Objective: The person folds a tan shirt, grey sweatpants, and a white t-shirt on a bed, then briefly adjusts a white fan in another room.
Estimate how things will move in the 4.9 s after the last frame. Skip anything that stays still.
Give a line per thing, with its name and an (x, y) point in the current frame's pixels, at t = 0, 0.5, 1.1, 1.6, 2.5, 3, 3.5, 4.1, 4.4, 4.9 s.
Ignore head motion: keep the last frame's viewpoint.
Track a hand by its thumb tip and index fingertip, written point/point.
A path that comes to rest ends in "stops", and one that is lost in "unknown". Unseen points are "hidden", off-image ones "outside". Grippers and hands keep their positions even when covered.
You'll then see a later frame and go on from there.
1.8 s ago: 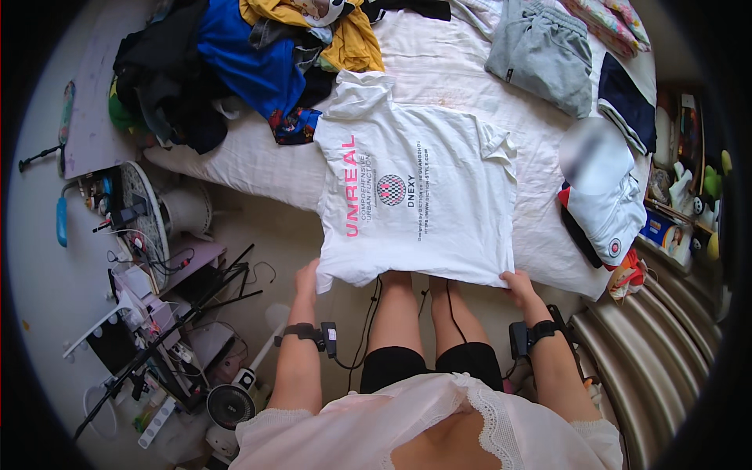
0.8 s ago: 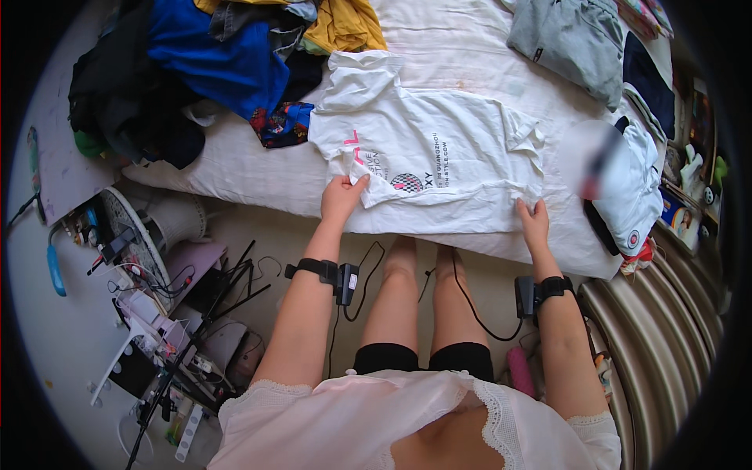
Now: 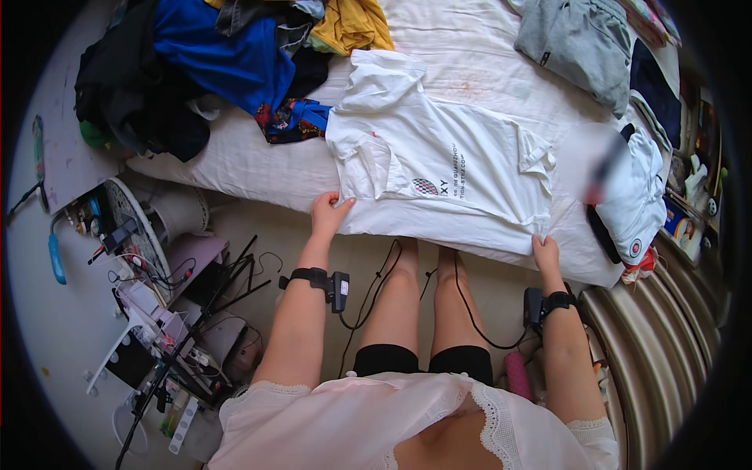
white printed t-shirt: (439, 167) (445, 175) (448, 170) (465, 172) (486, 163) (489, 175) (469, 193) (461, 191) (471, 185) (477, 157)
left hand: (351, 198)/(337, 193) (355, 197)/(347, 195) (360, 151)/(351, 158) (389, 157)/(371, 160) (392, 66)/(368, 62) (383, 141)/(371, 137) (365, 168)/(351, 166) (359, 136)/(362, 149) (359, 123)/(363, 131) (377, 124)/(346, 126)
right hand: (534, 234)/(539, 239) (535, 251)/(541, 250) (530, 176)/(530, 183) (573, 149)/(566, 150) (578, 136)/(571, 142) (584, 141)/(581, 146) (569, 190)/(571, 183) (558, 179)/(553, 184) (571, 162)/(572, 163) (567, 138)/(574, 133)

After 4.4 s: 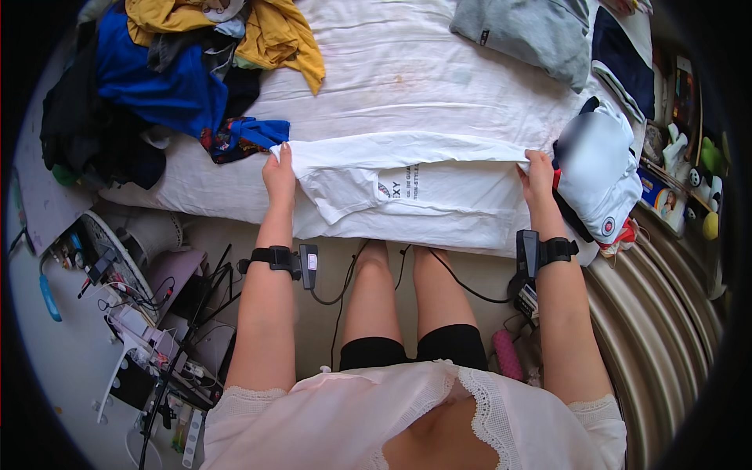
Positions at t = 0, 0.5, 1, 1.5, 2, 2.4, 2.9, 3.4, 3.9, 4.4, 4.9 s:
white printed t-shirt: (408, 186) (412, 155) (418, 160) (412, 160) (409, 161) (412, 160) (409, 161) (409, 162) (405, 166) (407, 165) (411, 160)
left hand: (286, 139)/(294, 145) (306, 137)/(279, 141) (317, 175)/(311, 172) (308, 187)/(298, 180) (315, 180)/(301, 176) (353, 185)/(341, 171) (303, 202)/(289, 195) (302, 197)/(298, 199) (294, 202)/(288, 204) (346, 195)/(340, 181) (410, 163)/(407, 154)
right hand: (525, 147)/(526, 147) (518, 122)/(528, 115) (530, 135)/(544, 115) (525, 161)/(540, 138) (524, 146)/(546, 130) (514, 166)/(542, 161) (507, 192)/(518, 190) (505, 205)/(506, 200) (505, 211)/(512, 208) (520, 165)/(533, 166) (507, 184)/(517, 186)

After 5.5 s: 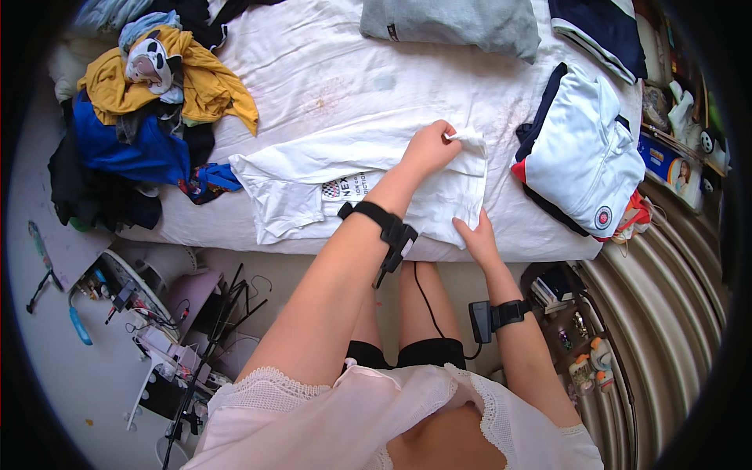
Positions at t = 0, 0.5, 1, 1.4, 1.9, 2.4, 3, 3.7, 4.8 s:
white printed t-shirt: (367, 182) (335, 187) (324, 187) (326, 186) (326, 190) (270, 216) (260, 216) (268, 206) (367, 182)
left hand: (455, 141)/(448, 133) (428, 157)/(410, 143) (401, 192)/(381, 156) (392, 237)/(358, 201) (363, 228)/(356, 219) (268, 247)/(265, 242) (240, 242)/(238, 237) (249, 236)/(243, 230) (417, 274)/(418, 239)
right hand: (455, 216)/(463, 200) (389, 244)/(398, 212) (392, 237)/(400, 205) (431, 183)/(442, 170) (388, 179)/(403, 161) (230, 207)/(227, 188) (229, 181)/(216, 161) (235, 172)/(228, 154) (447, 139)/(463, 121)

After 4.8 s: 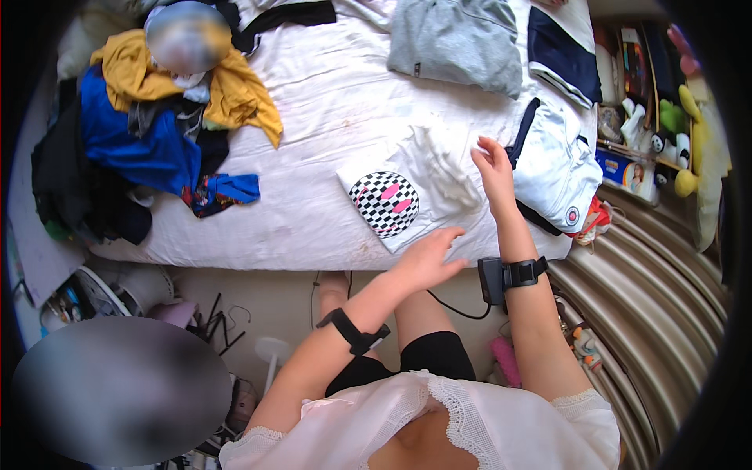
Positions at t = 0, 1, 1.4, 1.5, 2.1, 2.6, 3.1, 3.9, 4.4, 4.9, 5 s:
white printed t-shirt: (411, 186) (427, 174) (430, 171) (429, 170) (463, 167) (463, 167) (463, 167) (509, 157) (496, 145) (504, 167) (504, 167)
folded white zip jacket stack: (557, 164) (557, 164) (557, 164) (557, 164) (561, 167) (573, 159) (580, 171) stops
left hand: (460, 257)/(455, 231) (402, 134)/(393, 126) (403, 145)/(383, 132) (396, 153)/(376, 140) (471, 142)/(457, 132) (564, 163)/(551, 148) (522, 152)/(519, 139) (472, 168)/(466, 152) (473, 177)/(456, 159) (370, 183)/(360, 175) (314, 168)/(308, 164)
right hand: (470, 152)/(478, 139) (462, 191)/(467, 193) (440, 201)/(447, 204) (433, 202)/(439, 202) (559, 211)/(546, 216) (593, 197)/(591, 196) (544, 205)/(534, 203) (549, 157)/(553, 148) (532, 179)/(532, 174) (508, 191)/(520, 180) (474, 189)/(485, 177)

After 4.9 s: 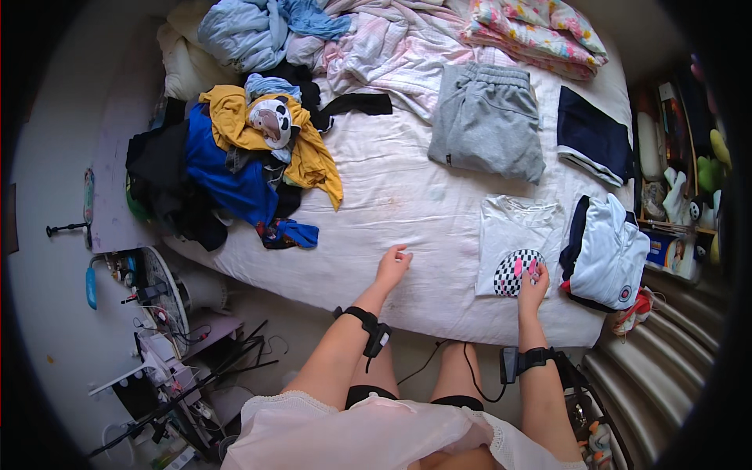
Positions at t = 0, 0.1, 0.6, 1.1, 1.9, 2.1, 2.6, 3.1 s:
yellow cartoon-print shirt: (273, 132) (273, 132) (273, 132) (303, 171) (360, 242) (378, 278) (362, 303) (353, 360)
left hand: (405, 247)/(399, 240) (365, 227)/(362, 223) (241, 133)/(239, 137) (299, 247)/(303, 241) (355, 263)/(358, 247) (367, 330)/(368, 308) (288, 290)/(285, 248) (267, 387)/(282, 378)
right hand: (522, 270)/(536, 261) (491, 265)/(503, 256) (367, 243)/(378, 237) (326, 191)/(322, 197) (382, 264)/(397, 254) (404, 256)/(409, 251) (352, 309)/(315, 315) outside/(229, 451)

